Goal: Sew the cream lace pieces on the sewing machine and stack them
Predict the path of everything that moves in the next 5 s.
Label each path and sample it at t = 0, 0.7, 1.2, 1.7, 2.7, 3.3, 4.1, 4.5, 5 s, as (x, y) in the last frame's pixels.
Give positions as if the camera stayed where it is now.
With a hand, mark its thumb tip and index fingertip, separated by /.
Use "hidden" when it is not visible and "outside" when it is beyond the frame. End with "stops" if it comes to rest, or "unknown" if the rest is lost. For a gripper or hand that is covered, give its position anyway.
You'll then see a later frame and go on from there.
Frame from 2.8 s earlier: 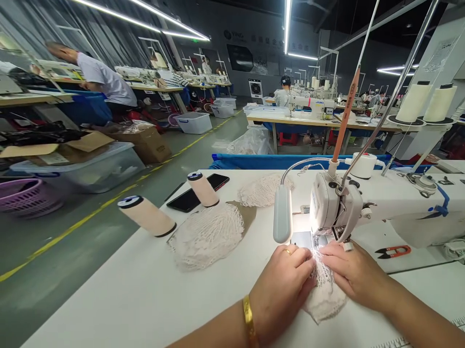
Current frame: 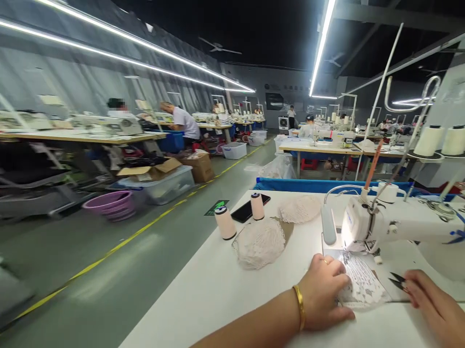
cream lace piece: (360, 281) (349, 278) (350, 278) (359, 275) (347, 261) (352, 272) (347, 265) (349, 257) (350, 266)
orange thread snips: hidden (356, 261) (354, 261) (394, 261) (414, 275) stops
left hand: (354, 323)/(347, 288) (351, 312)/(348, 288) (350, 313)/(348, 289) (348, 301)/(347, 287) (344, 269)/(343, 276) (349, 289)/(352, 299) (341, 274)/(349, 286) (343, 264)/(345, 269) (344, 279)/(348, 289)

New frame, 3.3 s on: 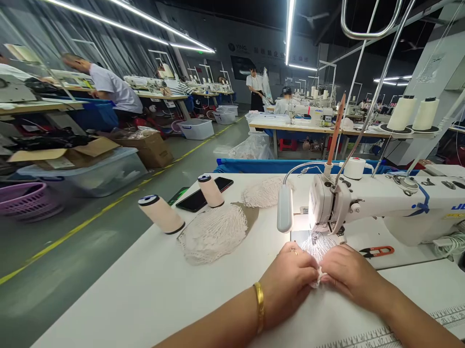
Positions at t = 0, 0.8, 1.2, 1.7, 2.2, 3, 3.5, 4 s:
cream lace piece: (318, 257) (315, 250) (317, 241) (318, 250) (314, 242) (313, 236) (311, 238) (308, 236)
left hand: (314, 274)/(317, 284) (307, 260)/(315, 270) (311, 249)/(313, 253) (310, 264)/(314, 274) (308, 262)/(314, 270) (307, 245)/(307, 254) (306, 258)/(314, 265) (306, 251)/(312, 257)
right hand: (321, 276)/(326, 281) (321, 261)/(319, 268) (324, 246)/(319, 253) (331, 263)/(320, 273) (335, 262)/(320, 267) (331, 249)/(318, 249) (333, 257)/(317, 261) (334, 254)/(316, 255)

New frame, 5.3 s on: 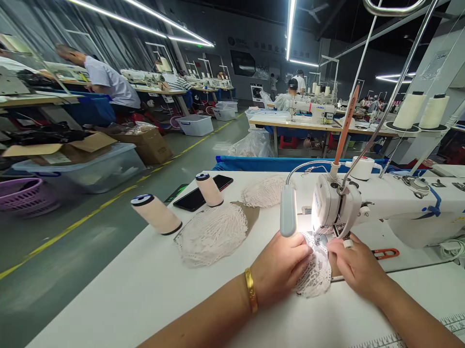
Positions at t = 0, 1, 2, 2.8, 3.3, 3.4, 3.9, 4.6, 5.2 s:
cream lace piece: (315, 268) (322, 277) (319, 262) (314, 243) (311, 233) (312, 233) (306, 256) (300, 308) (310, 307)
left hand: (309, 257)/(306, 267) (314, 268)/(315, 266) (313, 266)/(317, 267) (308, 262)/(315, 266) (309, 250)/(314, 253) (307, 250)/(313, 250) (300, 264)/(294, 266) (299, 253)/(295, 264) (308, 259)/(321, 253)
right hand: (341, 256)/(327, 257) (340, 261)/(319, 259) (338, 263)/(319, 267) (338, 261)/(319, 262) (336, 253)/(319, 242) (336, 253)/(319, 243) (324, 273)/(305, 265) (324, 297)/(320, 291) (326, 265)/(332, 279)

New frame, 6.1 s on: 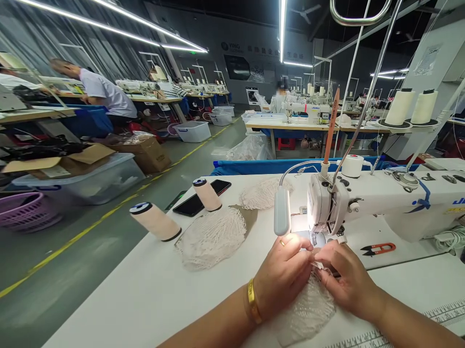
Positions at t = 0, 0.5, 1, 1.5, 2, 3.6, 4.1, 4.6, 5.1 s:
cream lace piece: (309, 304) (366, 343) (339, 293) (330, 283) (325, 268) (330, 259) (319, 255) (318, 252) (319, 251)
left hand: (307, 258)/(312, 265) (344, 328)/(344, 331) (313, 262)/(312, 274) (311, 259)/(313, 268) (312, 258)/(317, 257) (315, 248)/(315, 253) (315, 265)/(321, 271) (312, 258)/(317, 264) (312, 259)/(315, 267)
right hand: (324, 266)/(315, 263) (351, 316)/(357, 321) (324, 254)/(327, 257) (325, 259)/(319, 269) (329, 252)/(318, 255) unknown

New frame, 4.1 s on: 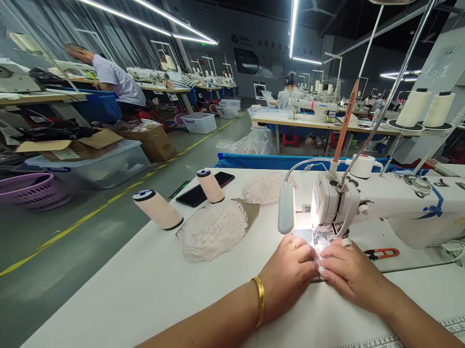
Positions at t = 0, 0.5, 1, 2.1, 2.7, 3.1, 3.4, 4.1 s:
cream lace piece: (320, 256) (320, 252) (320, 252) (320, 244) (310, 252) (311, 251) (310, 247) (308, 239)
left hand: (316, 265)/(321, 272) (313, 258)/(318, 265) (313, 260)/(316, 268) (307, 237)/(311, 234) (306, 255)/(310, 263) (311, 261)/(316, 261) (311, 257)/(315, 259) (308, 261)/(315, 268)
right hand: (324, 271)/(323, 279) (326, 262)/(319, 266) (328, 258)/(319, 263) (330, 250)/(318, 246) (332, 258)/(319, 263) (334, 258)/(322, 265) (333, 255)/(320, 259) (332, 256)/(318, 258)

